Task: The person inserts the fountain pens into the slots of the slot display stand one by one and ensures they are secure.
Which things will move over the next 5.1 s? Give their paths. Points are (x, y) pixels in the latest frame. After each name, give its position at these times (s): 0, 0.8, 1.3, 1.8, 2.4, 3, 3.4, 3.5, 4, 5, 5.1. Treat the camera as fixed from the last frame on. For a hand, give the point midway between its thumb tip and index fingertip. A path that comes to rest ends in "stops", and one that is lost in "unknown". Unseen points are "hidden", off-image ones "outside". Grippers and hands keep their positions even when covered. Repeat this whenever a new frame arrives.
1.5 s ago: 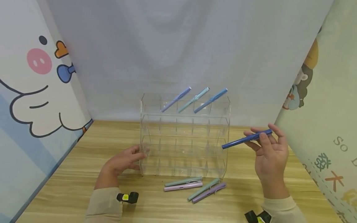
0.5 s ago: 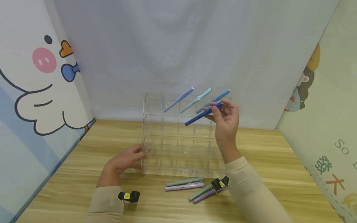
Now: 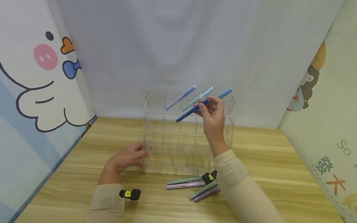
dark blue fountain pen: (192, 111) (183, 117) (180, 119) stops
right hand: (200, 102) (190, 108) (187, 110) (187, 110) (206, 104) (234, 126) (229, 144) (228, 148) (220, 175) (219, 187) (220, 187)

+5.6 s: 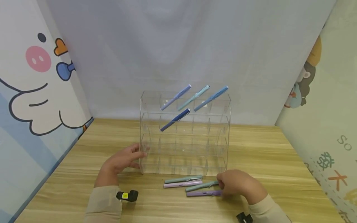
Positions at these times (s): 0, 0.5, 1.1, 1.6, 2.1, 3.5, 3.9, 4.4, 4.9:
purple fountain pen: (206, 193) (206, 197) (205, 184) (213, 169) (225, 155) (211, 108) (200, 114) (193, 119) (192, 120)
right hand: (219, 187) (220, 189) (212, 176) (212, 161) (223, 143) (217, 99) (206, 102) (199, 108) (198, 110)

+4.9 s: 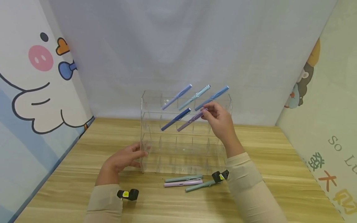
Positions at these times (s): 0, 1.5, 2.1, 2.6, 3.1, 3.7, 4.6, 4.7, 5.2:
green fountain pen: (203, 185) (203, 185) (203, 185) (203, 185) (203, 185) (203, 188) (210, 177) (214, 173) (229, 147)
right hand: (199, 110) (234, 123) (227, 140) (206, 170) (205, 180) (209, 179) (210, 171) (211, 167) (228, 139)

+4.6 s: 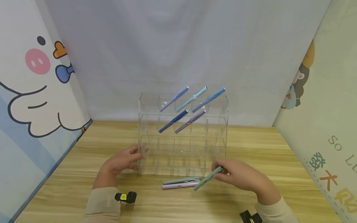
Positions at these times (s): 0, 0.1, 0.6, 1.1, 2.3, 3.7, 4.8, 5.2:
green fountain pen: (209, 178) (213, 174) (227, 148) (232, 137) (212, 118) (207, 121) stops
right hand: (209, 172) (209, 168) (225, 139) (237, 124) (216, 106) (213, 110) (217, 112) (239, 112)

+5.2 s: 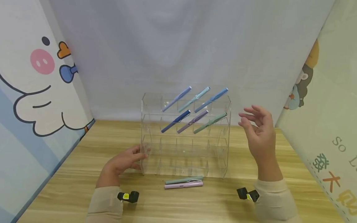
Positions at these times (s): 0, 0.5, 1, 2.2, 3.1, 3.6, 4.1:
right hand: (241, 113) (245, 127) (210, 158) (195, 184) (197, 185) (200, 184) (195, 178)

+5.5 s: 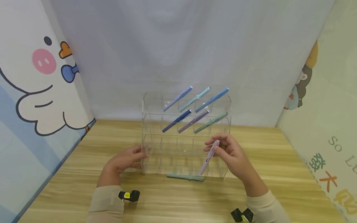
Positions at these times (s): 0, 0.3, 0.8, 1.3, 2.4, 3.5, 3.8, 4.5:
pale pink fountain pen: (210, 157) (204, 147) (196, 129) (187, 133) (176, 141) stops
right hand: (208, 142) (204, 134) (199, 119) (189, 123) (180, 131) (181, 135) (183, 133) (199, 140)

